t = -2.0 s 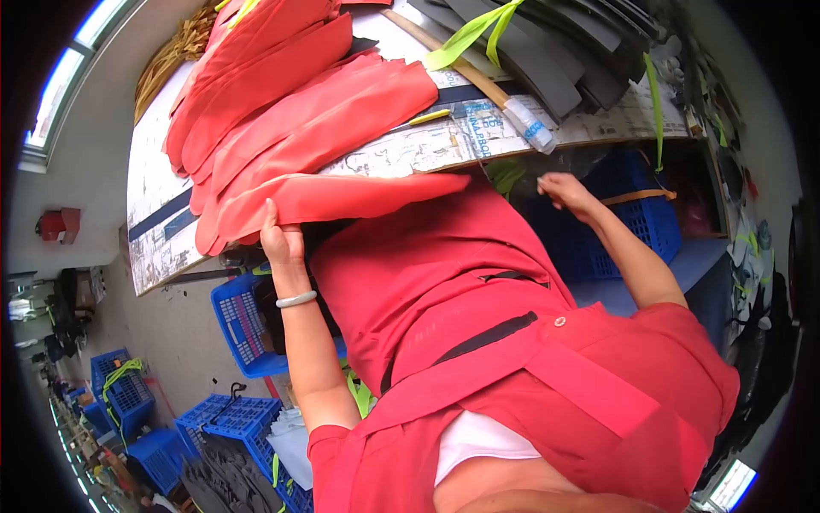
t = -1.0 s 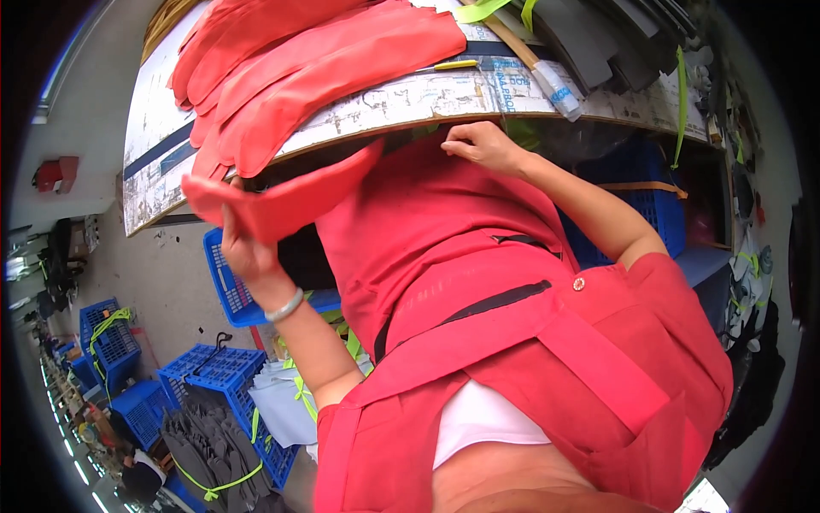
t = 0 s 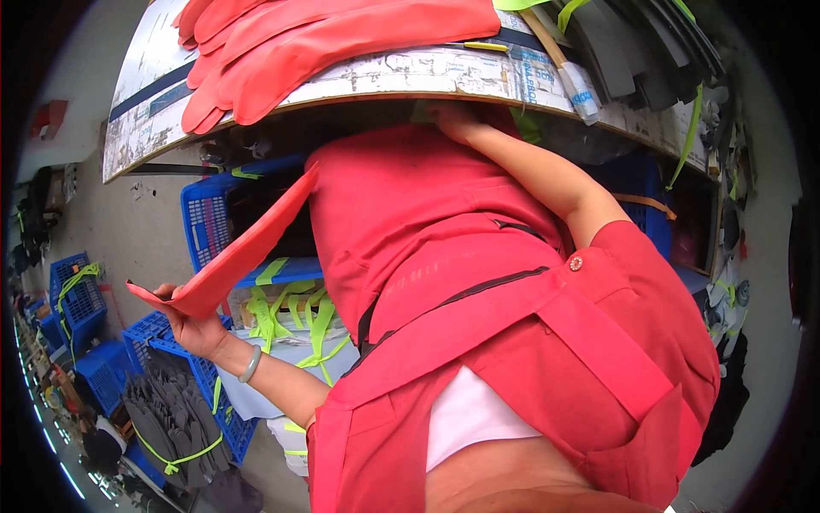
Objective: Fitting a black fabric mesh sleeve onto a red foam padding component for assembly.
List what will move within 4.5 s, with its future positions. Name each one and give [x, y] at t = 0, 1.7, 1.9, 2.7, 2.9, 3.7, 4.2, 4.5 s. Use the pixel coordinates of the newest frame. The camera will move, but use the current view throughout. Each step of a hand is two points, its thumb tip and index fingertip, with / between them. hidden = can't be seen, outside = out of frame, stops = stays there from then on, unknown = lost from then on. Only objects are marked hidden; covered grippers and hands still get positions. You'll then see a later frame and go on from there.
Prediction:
red and black mesh fabric sleeve: [231, 265] [266, 333] [248, 327] [387, 156] [445, 128] [438, 130] [426, 119] [405, 105]
curved gray foam strip: hidden hidden hidden hidden hidden [652, 79] [428, 174] [421, 164]
left hand: [162, 311]/[153, 293] [238, 333]/[234, 316] [236, 330]/[230, 314] [225, 171]/[232, 152] [294, 105]/[301, 90] [289, 93]/[308, 79] stops
right hand: [429, 110]/[424, 107] [176, 109]/[172, 119] unknown

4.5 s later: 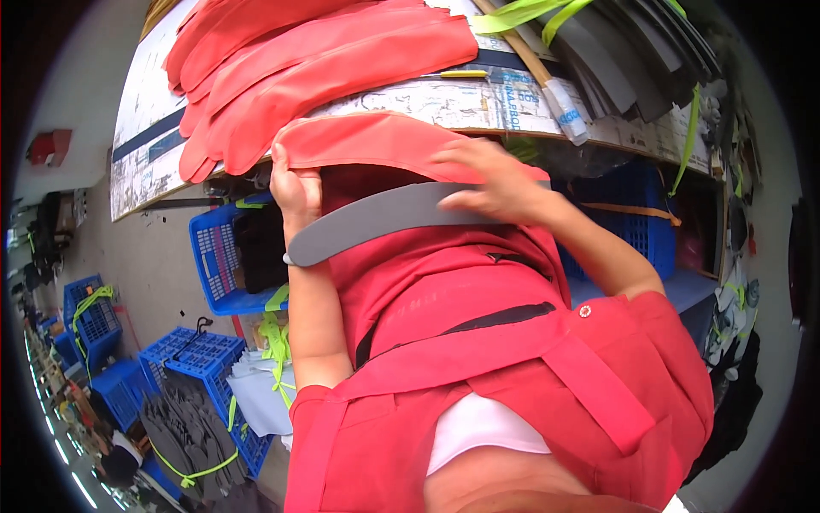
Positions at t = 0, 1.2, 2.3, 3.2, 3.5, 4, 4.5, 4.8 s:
red and black mesh fabric sleeve: [391, 141] [345, 165] [370, 164] [407, 168] [303, 184] [227, 222] [284, 199] [292, 212]
curved gray foam strip: [404, 206] [407, 200] [409, 223] [403, 222] [401, 222] [393, 253] [416, 226] [447, 238]
left hand: [275, 143]/[290, 123] [260, 194]/[285, 162] [318, 209]/[327, 195] [337, 207]/[339, 206] [314, 219]/[334, 220] [238, 199]/[262, 154] [287, 178]/[308, 164] [302, 178]/[311, 169]
right hand: [450, 206]/[435, 159] [302, 183]/[320, 153] [322, 225]/[339, 207] [338, 200]/[337, 182] [320, 199]/[320, 190] [274, 198]/[249, 153] [311, 184]/[288, 150] [352, 224]/[318, 205]

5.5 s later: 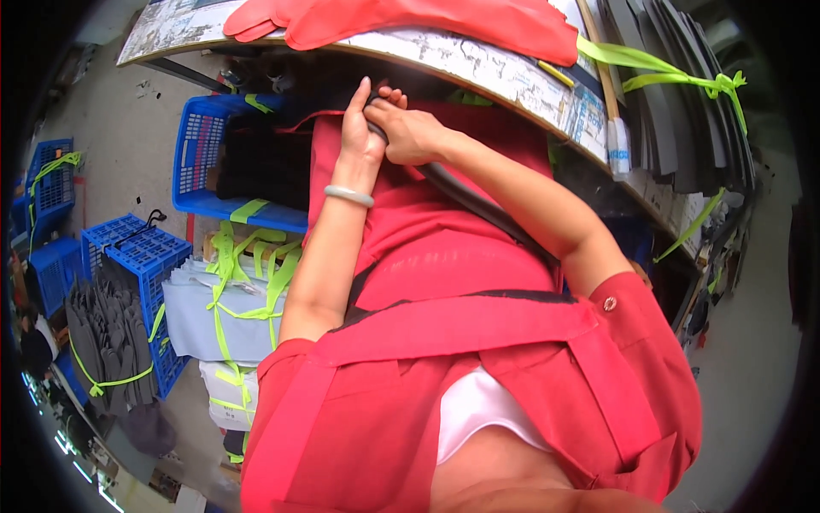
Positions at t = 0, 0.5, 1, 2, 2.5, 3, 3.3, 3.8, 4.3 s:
red and black mesh fabric sleeve: [327, 103] [320, 98] [293, 99] [296, 94] [300, 96] [302, 92] [303, 92] [316, 91] [313, 96]
curved gray foam strip: [461, 195] [455, 210] [460, 194] [447, 193] [398, 162] [425, 178] [384, 147] stops
left hand: [360, 82]/[382, 87] [355, 91]/[362, 86] [359, 86]/[370, 85] [357, 90]/[370, 83] [364, 99]/[369, 93] [356, 89]/[366, 89] [360, 92]/[369, 85] [365, 97]/[369, 90] [355, 91]/[367, 87]
right hand: [388, 144]/[368, 120] [398, 174]/[372, 133] [381, 147]/[369, 132] [383, 146]/[366, 124] [399, 172]/[379, 141] [383, 148]/[373, 133] [394, 155]/[371, 128] [390, 153]/[374, 132] [395, 158]/[372, 132]

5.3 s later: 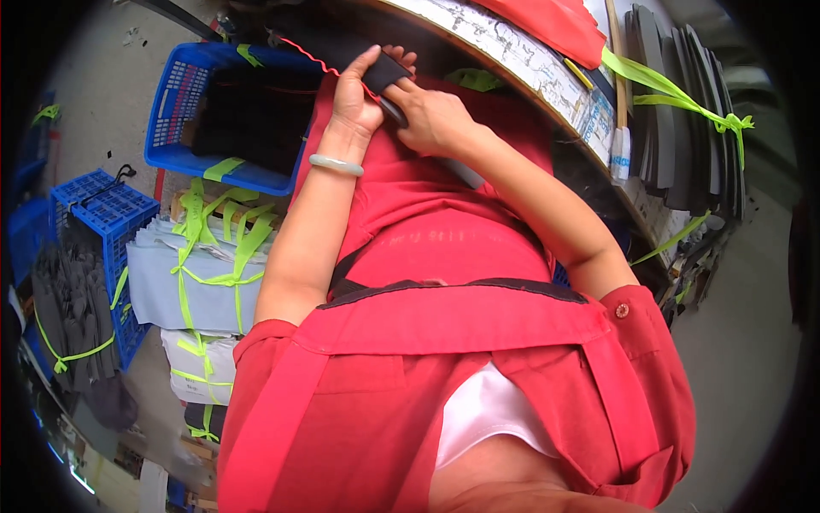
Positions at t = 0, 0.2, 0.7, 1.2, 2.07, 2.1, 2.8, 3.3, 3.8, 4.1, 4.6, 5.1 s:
red and black mesh fabric sleeve: [333, 45] [327, 48] [333, 42] [330, 43] [336, 39] [336, 39] [336, 42] [319, 36] [326, 41] [301, 39] [326, 35] [477, 8]
curved gray foam strip: [395, 113] [377, 98] [397, 113] [390, 109] [376, 96] [377, 97] [382, 114] [374, 100] [369, 94] hidden hidden hidden
left hand: [381, 48]/[390, 49] [376, 48]/[380, 52] [377, 49]/[394, 48] [377, 52]/[383, 48] [366, 43]/[393, 50] [366, 43]/[395, 52] [372, 46]/[386, 50] [371, 44]/[380, 47] [369, 47]/[389, 49] [355, 53]/[368, 54] [381, 128]/[388, 113] [461, 189]/[452, 223]
right hand: [401, 118]/[382, 92] [391, 113]/[383, 94] [409, 128]/[388, 100] [408, 127]/[384, 90] [398, 114]/[376, 83] [398, 113]/[375, 84] [408, 121]/[379, 89] [389, 92]/[371, 84] [398, 99]/[378, 87] [378, 93]/[363, 91] [368, 55]/[351, 44] outside

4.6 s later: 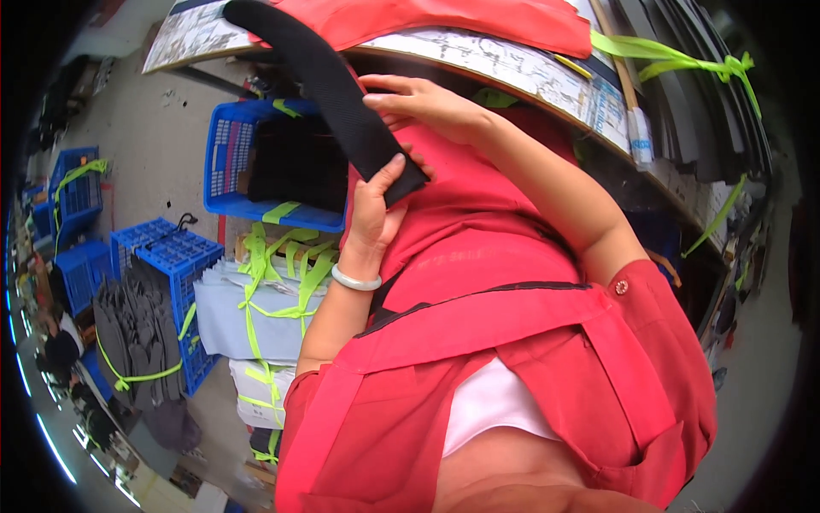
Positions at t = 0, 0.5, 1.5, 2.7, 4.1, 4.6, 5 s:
red and black mesh fabric sleeve: [336, 90] [456, 34] [307, 103] [297, 125] [333, 139] [283, 138] [315, 132]
left hand: [398, 160]/[405, 146] [476, 201]/[473, 233] [366, 118]/[372, 114] [356, 132]/[359, 129] [289, 108]/[294, 107] [236, 69]/[244, 75] [373, 94]/[366, 95]
right hand: [371, 101]/[361, 93] outside [419, 150]/[413, 129] [403, 185]/[417, 202] [427, 166]/[432, 161] [414, 201]/[407, 181] [364, 4]/outside

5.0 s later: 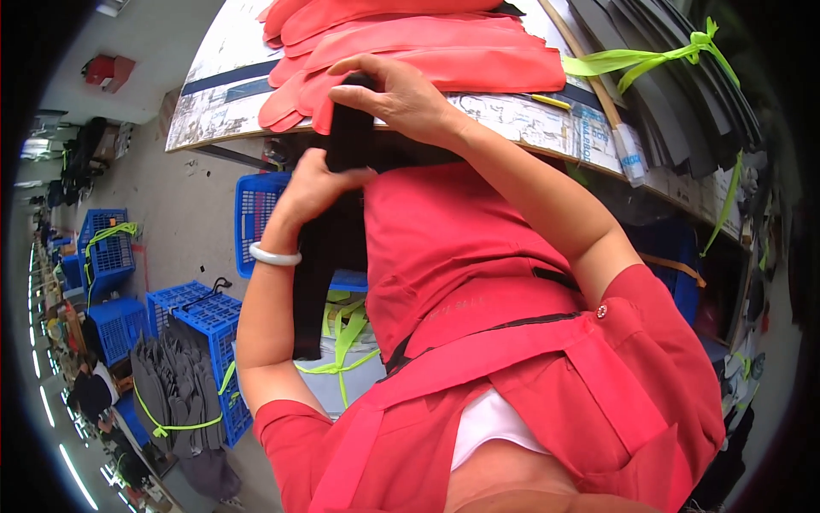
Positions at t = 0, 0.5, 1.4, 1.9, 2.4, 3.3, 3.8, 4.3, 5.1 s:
red and black mesh fabric sleeve: [327, 212] [398, 276] [392, 282] [374, 254] [375, 252] [374, 264] [387, 258] [384, 246] [376, 243]
yellow-handled awl: [547, 101] [547, 101] [547, 101] [531, 101] [503, 126] [458, 169] hidden hidden [543, 200]
left hand: [371, 170]/[367, 171] [414, 205]/[416, 208] [377, 191]/[430, 209] [400, 218]/[407, 202] [394, 210]/[400, 196] [404, 223]/[409, 210] [420, 224]/[422, 206] [416, 203]/[418, 185] [400, 202]/[407, 185]
right hand: [345, 94]/[340, 86] [386, 168]/[394, 173] [421, 175]/[426, 189] [527, 104]/[530, 98] [489, 122]/[489, 104] [459, 171]/[464, 168] unknown

